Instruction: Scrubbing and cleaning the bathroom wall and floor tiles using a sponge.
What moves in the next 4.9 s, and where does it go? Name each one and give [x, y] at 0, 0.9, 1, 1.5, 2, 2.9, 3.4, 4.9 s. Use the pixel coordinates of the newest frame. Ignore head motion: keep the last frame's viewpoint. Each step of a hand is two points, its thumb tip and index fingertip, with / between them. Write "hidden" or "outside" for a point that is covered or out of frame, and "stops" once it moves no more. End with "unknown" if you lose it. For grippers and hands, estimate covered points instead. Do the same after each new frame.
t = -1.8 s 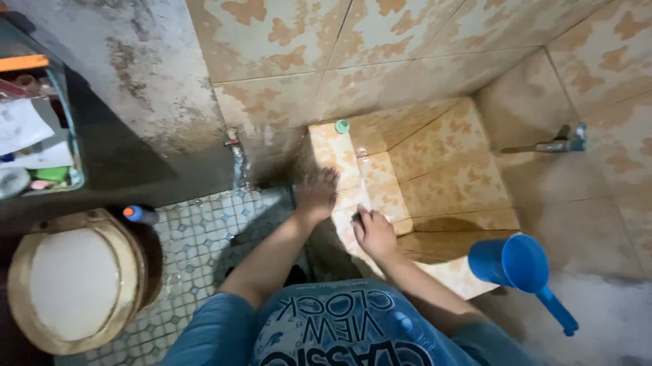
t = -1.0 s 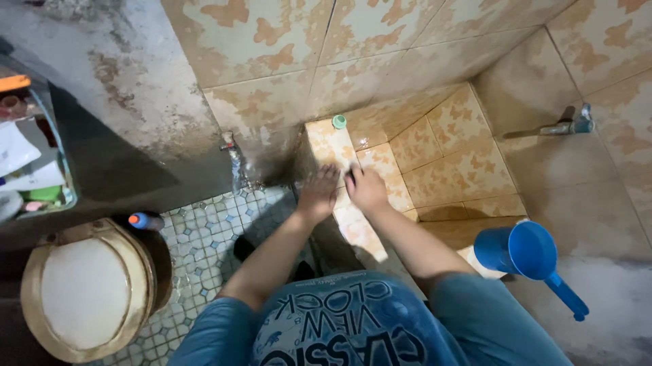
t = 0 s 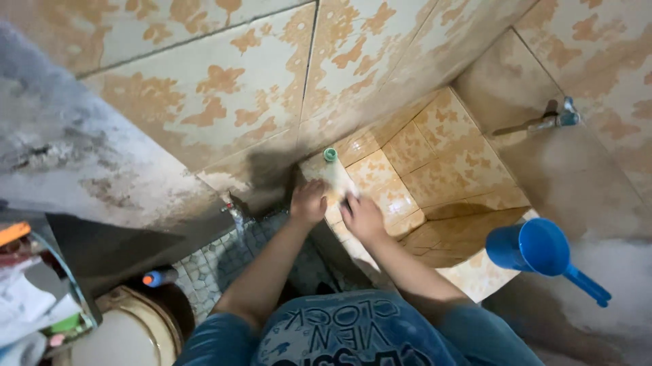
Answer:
small dark scrubbing sponge: [346, 202] [352, 215] [345, 193] [320, 188] [323, 199] [328, 199] [328, 158] [334, 173]
green plastic screw cap: [330, 155] [315, 188] [314, 193] [140, 259] [63, 302] [58, 308] stops
left hand: [325, 199]/[324, 182] [320, 196]/[312, 180] [317, 201]/[312, 186] [152, 278]/[122, 266] [91, 316]/[44, 313] [261, 223]/[254, 214] [297, 211]/[294, 204] [305, 191]/[302, 180]
right hand: [342, 208]/[348, 194] [349, 227]/[351, 206] [341, 203]/[344, 185] [317, 197]/[318, 178] [320, 206]/[322, 186] [327, 211]/[323, 192] [320, 166]/[327, 149] [327, 184]/[329, 174]

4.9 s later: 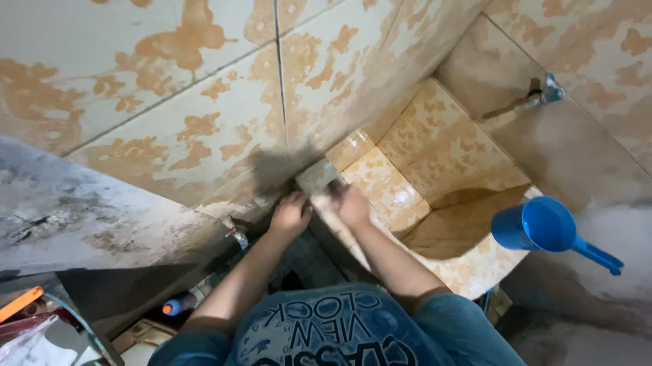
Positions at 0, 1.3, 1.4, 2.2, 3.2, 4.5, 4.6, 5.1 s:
small dark scrubbing sponge: [336, 187] [369, 219] [393, 222] [390, 265] [338, 257] [311, 226] [330, 246] [315, 211]
left hand: [310, 209]/[306, 197] [332, 212]/[338, 197] [339, 215]/[342, 196] [375, 246]/[372, 224] [313, 269]/[304, 256] [290, 278]/[289, 264] [289, 281]/[287, 267] [282, 289]/[281, 273]
right hand: [330, 199]/[332, 188] [368, 233]/[369, 223] [384, 232]/[387, 220] [387, 278]/[384, 268] [347, 269]/[331, 254] [321, 236]/[305, 221] [339, 258]/[322, 244] [319, 230]/[319, 219]

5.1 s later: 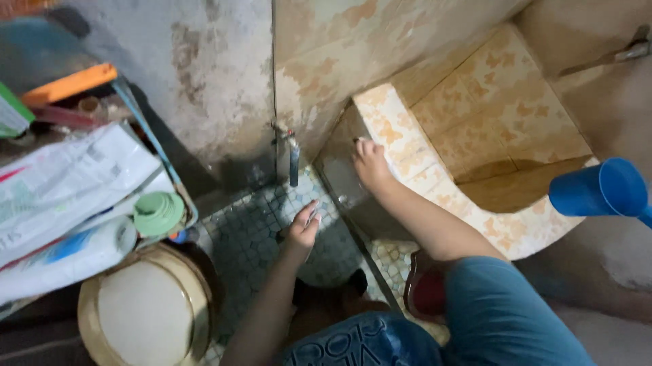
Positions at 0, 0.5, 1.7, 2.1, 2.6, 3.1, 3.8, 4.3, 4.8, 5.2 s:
small dark scrubbing sponge: [360, 143] [367, 138] [388, 178] [409, 203] [418, 213] [448, 227] [481, 243] [503, 227] [509, 221] [485, 241]
left hand: [319, 217]/[317, 202] [328, 212]/[328, 200] [344, 223]/[346, 210] [357, 226]/[359, 214] [418, 221]/[425, 201] [455, 240]/[463, 215] [476, 243]/[484, 218] stops
right hand: [361, 164]/[362, 153] [368, 163]/[369, 153] [384, 194]/[383, 186] [412, 221]/[404, 200] [415, 215]/[414, 212] [518, 274]/[539, 272] [479, 246]/[487, 246] [505, 228]/[508, 225] [512, 221]/[513, 218] [488, 240]/[492, 238]

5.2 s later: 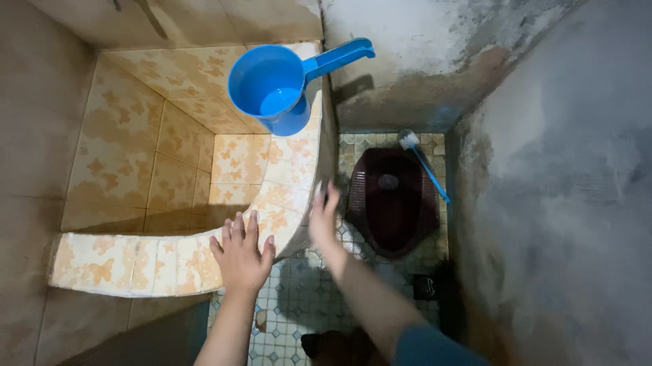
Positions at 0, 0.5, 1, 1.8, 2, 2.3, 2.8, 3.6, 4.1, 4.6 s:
small dark scrubbing sponge: [322, 194] [316, 212] [311, 210] [304, 182] [305, 160] [289, 240] [278, 242] [200, 236] [89, 259] [104, 268]
left hand: [271, 240]/[252, 213] [273, 237]/[254, 211] [276, 238]/[257, 212] [268, 241]/[253, 214] [266, 242]/[253, 214] [265, 240]/[249, 216] [260, 242]/[246, 217] [142, 266]/[113, 255] [127, 265]/[103, 252] [127, 266]/[97, 253]
right hand: [318, 193]/[329, 180] [310, 220]/[323, 203] [304, 220]/[318, 198] [298, 185]/[300, 181] [304, 169]/[303, 159] [280, 240]/[296, 257] [276, 253]/[274, 230] [198, 250]/[196, 228] [87, 275]/[88, 258] [102, 282]/[99, 263]

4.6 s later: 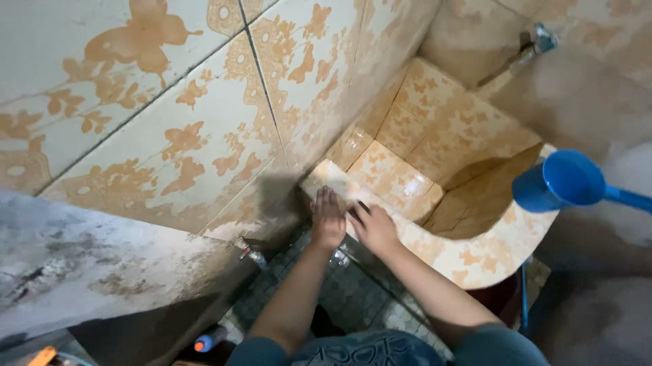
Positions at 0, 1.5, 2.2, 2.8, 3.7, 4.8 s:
small dark scrubbing sponge: [359, 210] [515, 242] [510, 228] [498, 235] [526, 206] [487, 260]
left hand: [342, 213]/[332, 189] [476, 260]/[481, 234] [500, 241]/[503, 214] [503, 239]/[509, 213] [511, 241]/[516, 216] [473, 266]/[479, 242]
right hand: [351, 220]/[354, 204] [505, 244]/[519, 235] [510, 227]/[516, 224] [499, 235]/[501, 229] [530, 207]/[527, 202] [493, 259]/[496, 257]

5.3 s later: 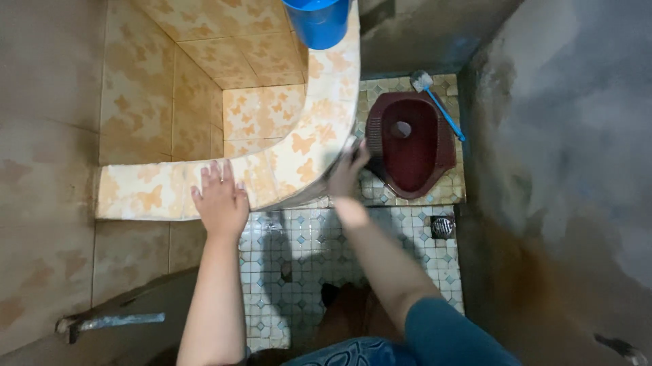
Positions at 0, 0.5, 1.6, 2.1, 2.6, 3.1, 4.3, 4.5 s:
small dark scrubbing sponge: [352, 150] [330, 187] [246, 201] [265, 188] [200, 212] [142, 208] [164, 199] [197, 202]
left hand: [241, 187]/[226, 162] [238, 198]/[223, 172] [216, 272]/[185, 265] [204, 279]/[178, 273] [198, 285]/[176, 276] [196, 280]/[176, 271] [202, 293]/[189, 280] [209, 289]/[196, 276]
right hand: [354, 146]/[363, 139] [321, 190]/[347, 177] [269, 205]/[240, 205] [287, 200]/[272, 192] [228, 222]/[204, 215] [160, 213]/[141, 211] [185, 213]/[172, 204] [216, 217]/[207, 209]

